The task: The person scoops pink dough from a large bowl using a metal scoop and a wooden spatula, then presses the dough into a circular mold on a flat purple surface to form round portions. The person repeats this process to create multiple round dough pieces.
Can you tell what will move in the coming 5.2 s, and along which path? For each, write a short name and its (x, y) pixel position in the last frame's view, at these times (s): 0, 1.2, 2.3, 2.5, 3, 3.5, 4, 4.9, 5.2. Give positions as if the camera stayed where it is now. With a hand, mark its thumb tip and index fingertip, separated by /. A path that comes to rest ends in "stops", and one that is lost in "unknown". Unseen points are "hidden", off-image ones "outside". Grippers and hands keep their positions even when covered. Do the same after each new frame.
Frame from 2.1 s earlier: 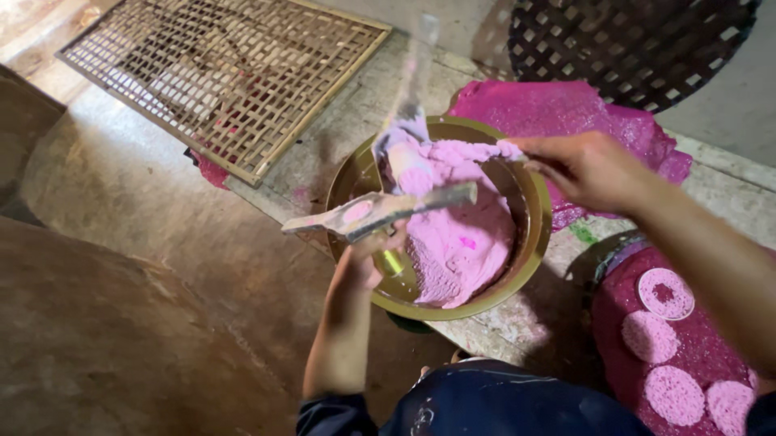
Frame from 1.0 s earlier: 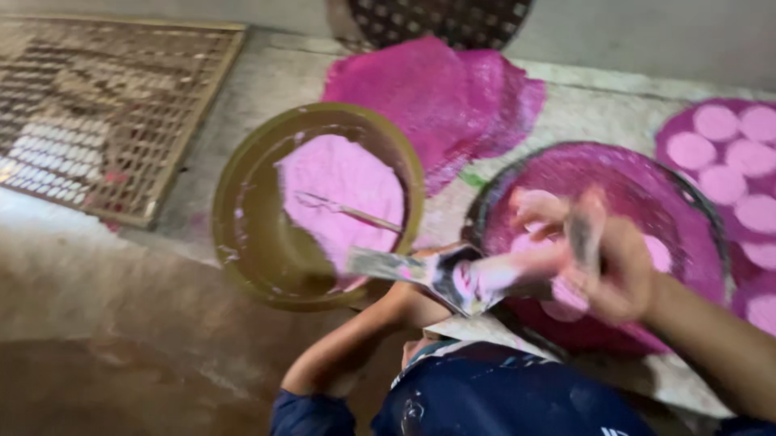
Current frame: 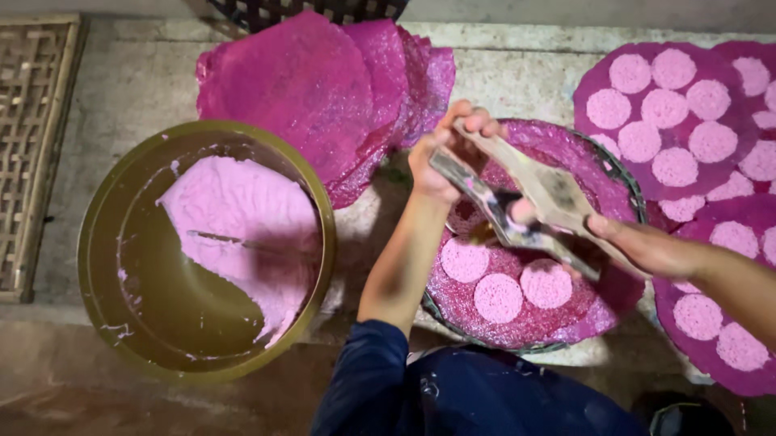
wooden press plunger: (548, 194) (549, 180) (722, 265) (729, 274) (763, 289) (585, 259) (532, 219) (529, 219) (542, 206)
press holder with brass cylinder: (509, 220) (512, 189) (655, 242) (659, 250) (688, 259) (541, 276) (512, 244) (505, 244) (521, 231)
white ring mold: (463, 216) (463, 216) (473, 213) (482, 213) (522, 231) (520, 247) stops
left hand: (437, 138)/(466, 115) (453, 219)/(442, 178) (488, 232)/(460, 180) (494, 234)/(468, 182) (526, 260)/(519, 252) (490, 197)/(543, 170) (433, 160)/(445, 167) (435, 155)/(451, 162) (453, 147)/(462, 153)
right hand: (597, 226)/(572, 256) (578, 222)/(545, 232) (691, 335)/(634, 281) (700, 342)/(642, 281) (728, 363)/(658, 297) (626, 291)/(586, 324) (571, 240)/(575, 269) (564, 240)/(563, 266) (579, 230)/(578, 248)

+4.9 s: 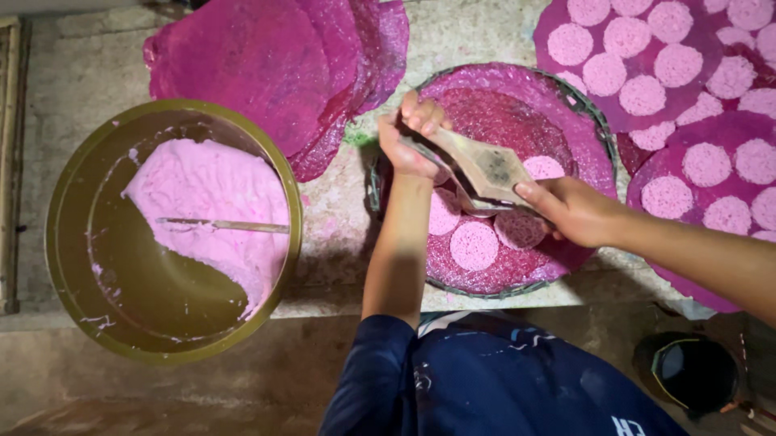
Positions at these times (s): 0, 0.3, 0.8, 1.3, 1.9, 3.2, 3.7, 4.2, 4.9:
wooden press plunger: (491, 170) (504, 154) (501, 164) (698, 177) (732, 193) (545, 171) (423, 171) (425, 162) (453, 122)
press holder with brass cylinder: (470, 197) (486, 182) (468, 176) (646, 171) (677, 191) (506, 178) (421, 199) (415, 188) (419, 153)
white ring mold: (486, 199) (486, 199) (486, 199) (491, 197) (452, 133) (431, 202) (429, 216) stops
round woven tray with purple sheets: (495, 182) (495, 182) (495, 182) (495, 182) (485, 188) (466, 209) stops
left hand: (390, 113)/(407, 118) (408, 103)/(418, 109) (417, 100)/(437, 95) (494, 228)/(490, 153) (372, 161)/(372, 136) (453, 190)/(412, 134) (326, 137)/(344, 149) (339, 128)/(352, 142) (426, 176)/(418, 113)
right hand: (526, 186)/(531, 214) (542, 174)/(545, 194) (538, 200)/(537, 187) (698, 252)/(630, 236) (721, 263)/(646, 245) (571, 212)/(546, 230) (454, 181)/(474, 191) (454, 171)/(488, 178) (501, 145)/(521, 137)

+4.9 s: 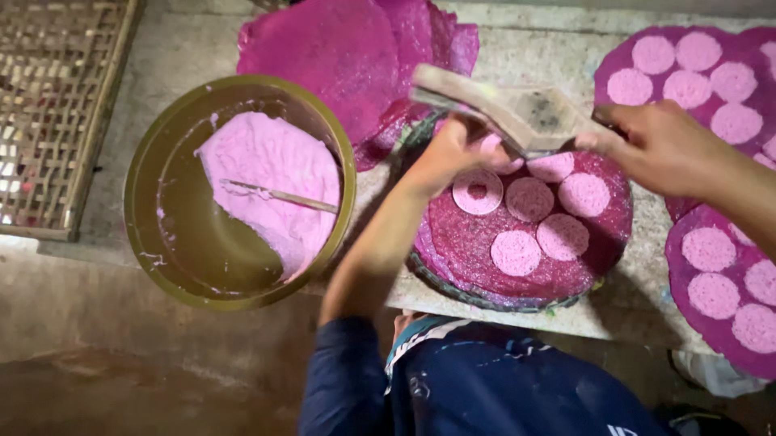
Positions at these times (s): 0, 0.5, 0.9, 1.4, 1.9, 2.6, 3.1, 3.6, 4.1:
wooden press plunger: (533, 115) (422, 414) (381, 430) (156, 194) (139, 242) (153, 203) (276, 176) (245, 169) (286, 167)
press holder with brass cylinder: (497, 136) (380, 352) (303, 401) (189, 289) (190, 309) (195, 283) (252, 257) (240, 254) (253, 256)
thin dough spatula: (281, 195) (281, 195) (281, 195) (291, 168) (261, 179) (360, 213) (298, 231) (284, 225) (283, 234)
left hand: (503, 154)/(507, 98) (411, 351)/(434, 328) (307, 388)/(314, 357) (221, 277)/(216, 257) (206, 283)/(176, 275) (211, 259)/(162, 253) (280, 247)/(279, 230) (262, 238)/(258, 219) (287, 244)/(267, 216)
right hand: (578, 139)/(594, 140) (468, 399)/(470, 346) (416, 413)/(434, 379) (269, 176)/(245, 118) (274, 175)/(267, 178) (351, 221)/(342, 217) (314, 238)/(299, 229) (314, 223)/(311, 215) (292, 250)/(281, 238)

